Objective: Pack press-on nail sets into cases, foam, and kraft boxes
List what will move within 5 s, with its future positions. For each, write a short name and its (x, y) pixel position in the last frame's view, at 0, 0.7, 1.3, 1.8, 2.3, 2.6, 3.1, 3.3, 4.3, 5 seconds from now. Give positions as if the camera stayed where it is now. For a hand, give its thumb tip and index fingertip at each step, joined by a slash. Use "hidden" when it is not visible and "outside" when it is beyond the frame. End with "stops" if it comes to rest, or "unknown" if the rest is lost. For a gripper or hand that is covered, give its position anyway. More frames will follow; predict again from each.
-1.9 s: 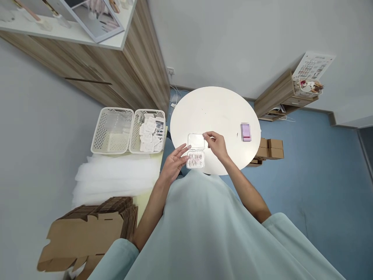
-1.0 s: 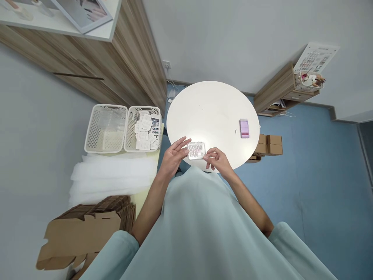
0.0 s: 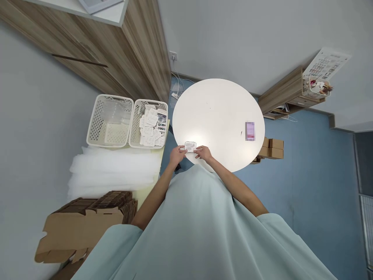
white foam wrapping sheet: hidden hidden (110, 171) (103, 177) (104, 171) (154, 145) (211, 139) (215, 138) (212, 138) (216, 140)
left hand: (188, 149)/(185, 147) (179, 161)/(178, 157) (122, 186)/(122, 181) (114, 195)/(116, 189) (106, 172)/(114, 170) (157, 149)/(160, 150) (214, 142)/(215, 147) (226, 150)/(222, 146) (205, 145)/(202, 146) (189, 156)/(190, 147)
right hand: (193, 151)/(196, 150) (186, 156)/(187, 154) (133, 168)/(132, 164) (134, 168)/(137, 168) (128, 167)/(131, 166) (166, 159)/(170, 150) (220, 143)/(220, 142) (224, 144)/(223, 141) (226, 141)/(226, 142) (228, 143)/(229, 142)

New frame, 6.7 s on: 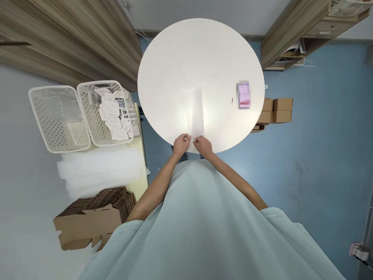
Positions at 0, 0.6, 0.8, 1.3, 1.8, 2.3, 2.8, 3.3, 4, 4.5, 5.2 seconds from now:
white foam wrapping sheet: (195, 118) (194, 119) (195, 119) (195, 119) (195, 120) (196, 120) (195, 120) (193, 120) (195, 117) (195, 113) (195, 130)
left hand: (189, 136)/(189, 135) (191, 138)/(192, 139) (191, 137)/(191, 139) (191, 137)/(190, 139) (198, 146)/(200, 136) (196, 145)/(201, 133) (196, 145)/(199, 134) (197, 139)/(193, 130) (192, 128)/(190, 128) (194, 127)/(199, 121) (197, 147)/(196, 136)
right hand: (194, 141)/(195, 143) (197, 140)/(198, 142) (204, 137)/(205, 136) (201, 136)/(203, 137) (201, 137)/(202, 137) (201, 136)/(202, 140) (208, 139)/(200, 133) (204, 137)/(199, 132) (201, 127)/(202, 126) (200, 127)/(196, 123) (200, 146)/(197, 139)

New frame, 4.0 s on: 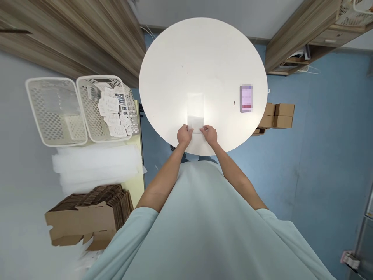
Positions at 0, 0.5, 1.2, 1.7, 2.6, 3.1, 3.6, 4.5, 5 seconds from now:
white foam wrapping sheet: (196, 118) (196, 114) (195, 131) (195, 127) (194, 136) (195, 137) (194, 132) (173, 134) (170, 134)
left hand: (192, 129)/(190, 129) (194, 128)/(200, 122) (196, 148)/(196, 137) (192, 134)/(190, 136) (195, 149)/(197, 139) (195, 142)/(194, 138) (195, 135)/(190, 133) (167, 136)/(165, 134) (163, 142)/(163, 135)
right hand: (201, 129)/(202, 128) (201, 129)/(196, 124) (199, 148)/(197, 140) (200, 133)/(200, 133) (199, 147)/(195, 139) (198, 142)/(197, 137) (200, 132)/(197, 128) (175, 137)/(178, 137) (182, 140)/(183, 139)

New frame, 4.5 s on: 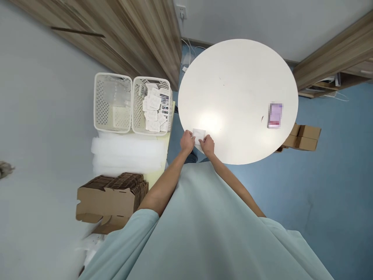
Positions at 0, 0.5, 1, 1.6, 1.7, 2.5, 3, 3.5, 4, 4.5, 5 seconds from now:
brown kraft folding box: (105, 205) (105, 205) (105, 205) (105, 205) (105, 205) (107, 207) (104, 207) (95, 215) (73, 208) (194, 144) (236, 133)
left hand: (194, 137)/(193, 135) (192, 143)/(192, 135) (189, 174)/(184, 165) (170, 178)/(167, 169) (159, 183)/(157, 174) (132, 208)/(132, 203) (124, 206)/(130, 201) (95, 230)/(102, 221) (40, 273)/(31, 269) (192, 179)/(205, 175) (237, 151)/(240, 151)
right hand: (201, 140)/(204, 140) (208, 143)/(209, 143) (219, 155)/(216, 152) (205, 170)/(202, 164) (198, 174)/(195, 169) (142, 199)/(142, 195) (142, 204)/(133, 198) unknown

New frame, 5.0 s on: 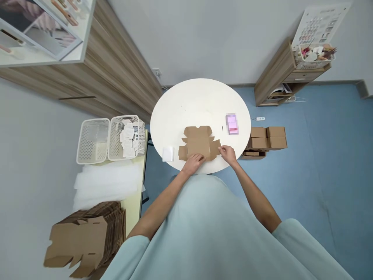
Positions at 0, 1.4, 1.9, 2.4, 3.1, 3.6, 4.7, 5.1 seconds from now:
left hand: (201, 160)/(206, 160) (190, 162)/(190, 154) (189, 160)/(192, 153) (187, 159)/(186, 159) (191, 159)/(192, 159) (191, 158)/(192, 158) (192, 159)/(192, 158) (186, 156)/(183, 156)
right hand: (219, 148)/(219, 152) (205, 166)/(208, 146) (207, 164)/(207, 146) (206, 163)/(207, 146) (206, 165)/(206, 146) (221, 156)/(222, 157) (213, 154)/(213, 155) (212, 154)/(215, 155)

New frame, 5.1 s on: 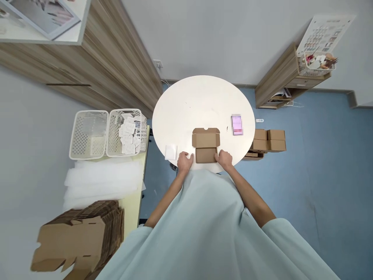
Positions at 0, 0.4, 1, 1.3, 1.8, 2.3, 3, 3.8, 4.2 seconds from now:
white foam wrapping sheet: (171, 152) (171, 151) (191, 153) (206, 154) (209, 152) (209, 151) (210, 152) (210, 152) hidden
left hand: (190, 154)/(187, 155) (173, 155)/(166, 153) (189, 156)/(184, 155) (206, 157)/(199, 156) (204, 154)/(202, 152) (205, 153)/(202, 150) (198, 137)/(189, 129) (200, 152)/(198, 143) (199, 157)/(196, 145)
right hand: (217, 154)/(219, 155) (218, 156)/(219, 159) (211, 156)/(213, 157) (209, 156)/(213, 155) (212, 154)/(212, 152) (210, 153)/(210, 153) (214, 135)/(217, 128) (216, 152)/(216, 142) (217, 156)/(216, 145)

